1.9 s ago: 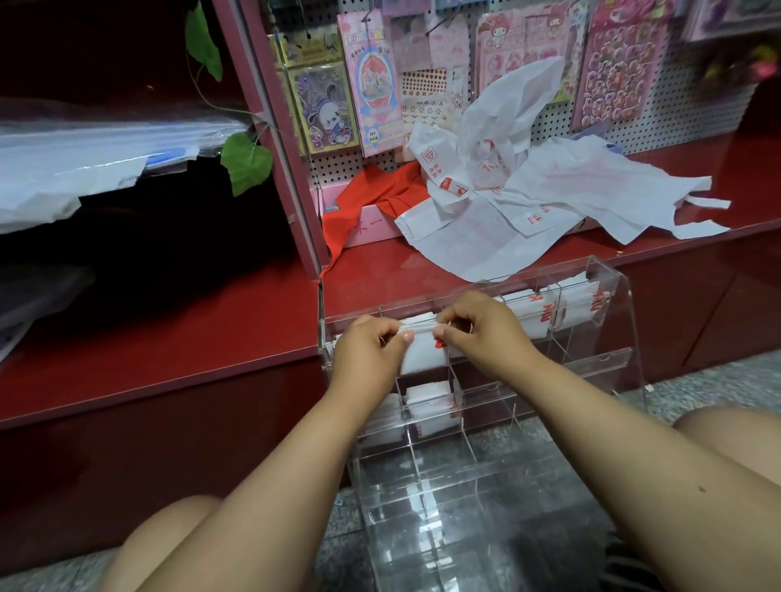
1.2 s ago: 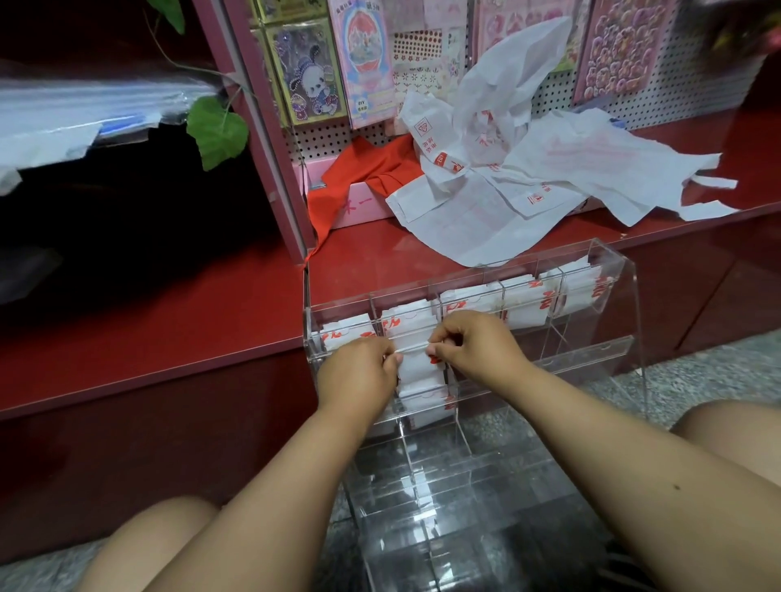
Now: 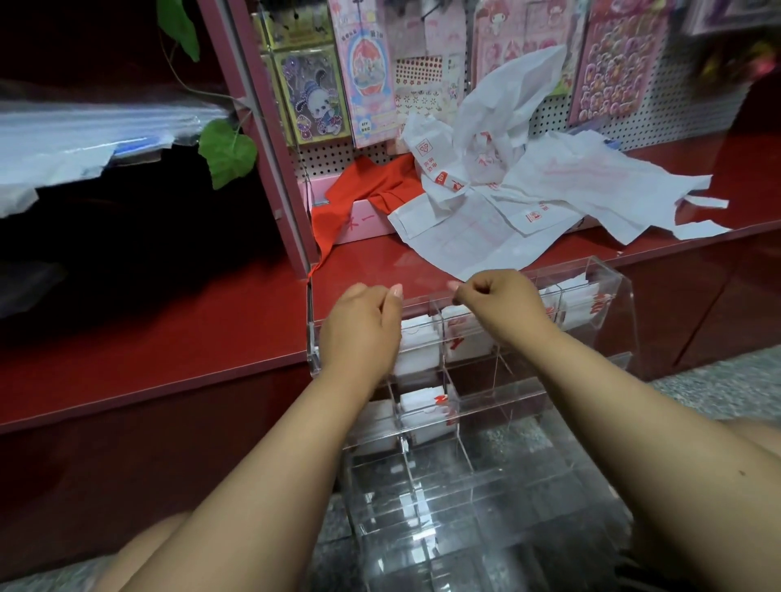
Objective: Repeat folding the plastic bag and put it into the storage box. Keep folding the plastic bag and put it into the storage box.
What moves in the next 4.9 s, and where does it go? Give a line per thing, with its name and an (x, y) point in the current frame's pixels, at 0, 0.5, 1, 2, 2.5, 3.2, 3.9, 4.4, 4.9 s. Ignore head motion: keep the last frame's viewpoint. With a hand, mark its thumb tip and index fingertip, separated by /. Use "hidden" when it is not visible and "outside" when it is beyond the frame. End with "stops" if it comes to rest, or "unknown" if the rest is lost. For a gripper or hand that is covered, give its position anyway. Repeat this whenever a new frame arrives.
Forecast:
white plastic bag with red print: (437, 157) (437, 157) (409, 152) (343, 318) (342, 354) (364, 329) (366, 330) (374, 328) (373, 322)
left hand: (392, 284)/(387, 320) (404, 284)/(387, 274) (396, 272)/(373, 261) (272, 353)/(293, 319) (263, 365)/(284, 323) (270, 344)/(268, 303) (255, 315)/(253, 309) (243, 293)/(244, 301) (278, 335)/(279, 319)
right hand: (449, 281)/(466, 309) (445, 191)/(449, 189) (396, 177)/(399, 167) (423, 378)/(433, 386) (402, 315)/(410, 306) (457, 293)/(447, 260) (472, 273)/(469, 263) (478, 244)/(483, 249) (461, 297)/(453, 288)

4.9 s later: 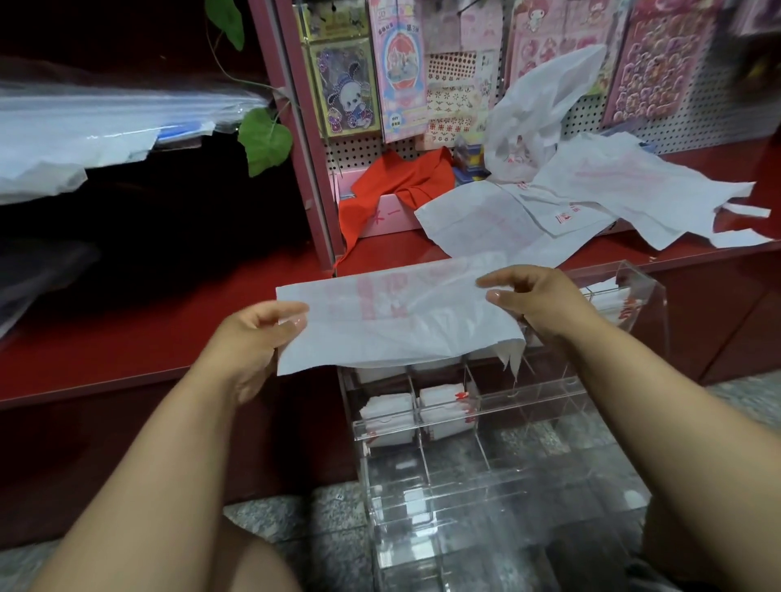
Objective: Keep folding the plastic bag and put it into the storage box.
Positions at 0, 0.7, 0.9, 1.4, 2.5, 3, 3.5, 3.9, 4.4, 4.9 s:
white plastic bag with red print: (400, 315) (400, 310) (395, 304) (415, 317) (424, 329) (436, 330) (442, 322) (432, 324) (423, 295) (408, 273)
left hand: (306, 322)/(307, 307) (293, 314)/(295, 311) (282, 267)/(277, 271) (373, 202)/(357, 174) (408, 286)/(414, 296) (408, 279)/(423, 268) (395, 259)/(411, 256) (407, 291)/(412, 260) (419, 314)/(423, 311) (408, 307)/(410, 303)
right hand: (490, 295)/(481, 285) (484, 295)/(485, 293) (491, 306)/(497, 309) (427, 339)/(422, 334) (439, 285)/(442, 300) (441, 293)/(442, 292) (446, 293)/(447, 296) (426, 303)/(447, 303) (441, 278)/(456, 271) (448, 265)/(404, 299)

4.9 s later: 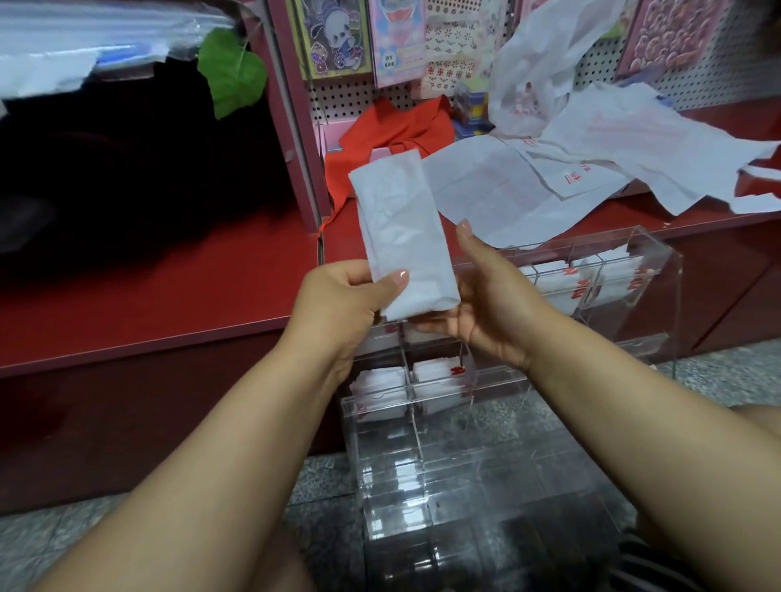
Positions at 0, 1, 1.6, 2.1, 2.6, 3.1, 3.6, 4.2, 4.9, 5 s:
white plastic bag with red print: (404, 237) (395, 269) (406, 242) (411, 250) (421, 279) (454, 301) (500, 345) (493, 370) stops
white plastic bag with red print: (500, 190) (500, 190) (500, 190) (500, 190) (500, 190) (500, 190) (500, 190) (500, 190) (500, 190) (489, 179)
left hand: (404, 275)/(406, 271) (391, 279)/(391, 287) (397, 265)/(403, 280) (408, 256)/(411, 280) (409, 268)/(383, 253) (435, 273)/(439, 292) (484, 327)/(485, 330) (487, 330)/(482, 345) (372, 239)/(374, 254) (369, 240)/(373, 251)
right hand: (452, 227)/(399, 267) (402, 292)/(416, 262) (423, 263)/(427, 281) (425, 258)/(433, 278) (431, 255)/(444, 271) (465, 272)/(469, 278) (508, 328)/(514, 328) (507, 328)/(513, 331) (483, 235)/(494, 241) (484, 233)/(488, 238)

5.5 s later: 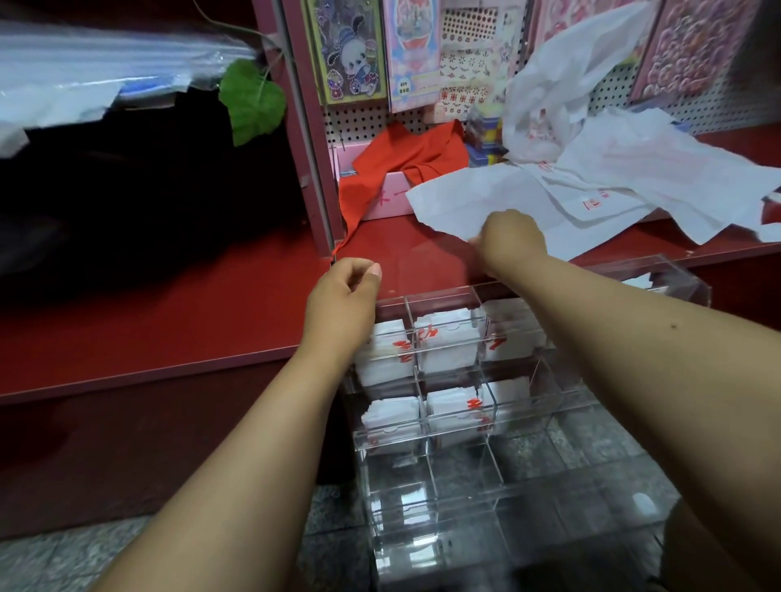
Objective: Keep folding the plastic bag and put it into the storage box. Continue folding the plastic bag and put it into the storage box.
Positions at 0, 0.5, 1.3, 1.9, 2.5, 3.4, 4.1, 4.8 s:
white plastic bag with red print: (498, 203) (413, 264) (401, 348) (391, 331) (394, 320) (386, 303) stops
left hand: (374, 265)/(380, 267) (351, 297)/(345, 281) (292, 347)/(308, 321) (285, 326)/(290, 297) (269, 281)/(266, 283) (271, 281)/(244, 247) (290, 345)/(299, 311) (269, 291)/(265, 299)
right hand: (481, 239)/(491, 239) (387, 287)/(409, 294) (475, 311)/(485, 253) (484, 301)/(471, 262) (501, 256)/(504, 252) (489, 268)/(515, 227) (490, 269)/(483, 250) (498, 283)/(506, 283)

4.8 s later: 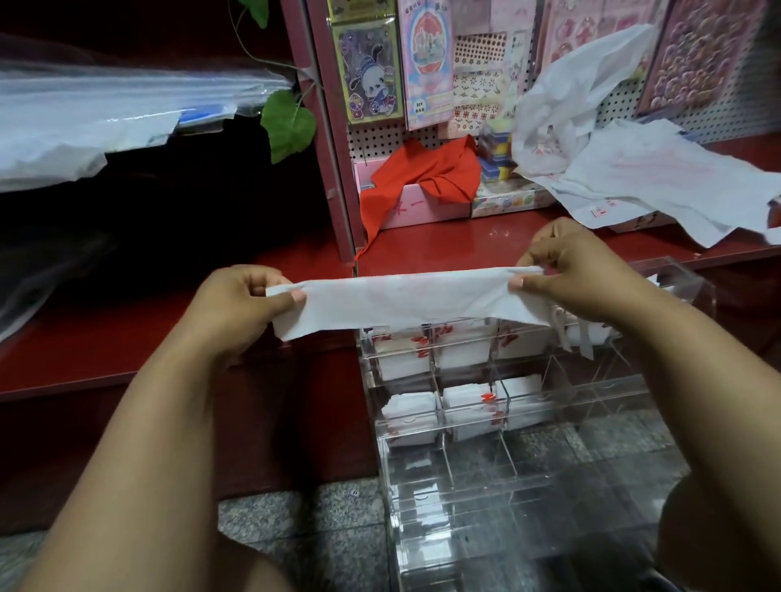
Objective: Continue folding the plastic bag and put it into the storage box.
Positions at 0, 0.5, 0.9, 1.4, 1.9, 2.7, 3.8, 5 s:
white plastic bag with red print: (409, 300) (413, 338) (407, 334) (443, 335) (450, 334) (456, 333) (451, 296) (438, 272)
left hand: (301, 288)/(298, 296) (322, 250)/(325, 244) (381, 278)/(389, 264) (429, 297)/(438, 298) (415, 260)/(445, 263) (435, 298)/(421, 263) (448, 330)/(453, 326) (432, 294)/(439, 307)
right hand: (507, 281)/(515, 281) (443, 367)/(441, 364) (410, 349)/(407, 346) (450, 280)/(447, 282) (450, 277)/(459, 271) (455, 276)/(475, 285) (452, 300)/(440, 311) (455, 295)/(456, 307)

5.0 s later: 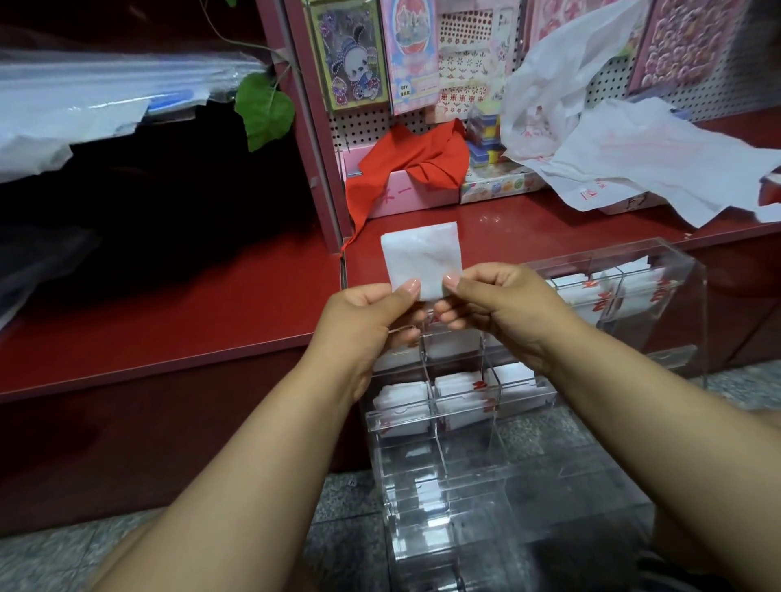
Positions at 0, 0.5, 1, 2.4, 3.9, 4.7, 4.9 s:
white plastic bag with red print: (422, 260) (440, 276) (461, 300) (523, 383) (516, 372) stops
crumpled white plastic bag: (558, 81) (558, 81) (558, 81) (558, 81) (562, 81) (509, 86) (477, 112)
left hand: (418, 282)/(425, 296) (430, 289)/(434, 293) (449, 281)/(451, 285) (508, 357)/(509, 368) (483, 268)/(455, 255) (478, 270)/(452, 256) (463, 249)/(418, 222)
right hand: (441, 283)/(442, 295) (449, 257)/(464, 269) (469, 280)/(469, 262) (536, 365)/(535, 367) (536, 150)/(552, 130) (459, 141)/(455, 132) (455, 149)/(449, 135)

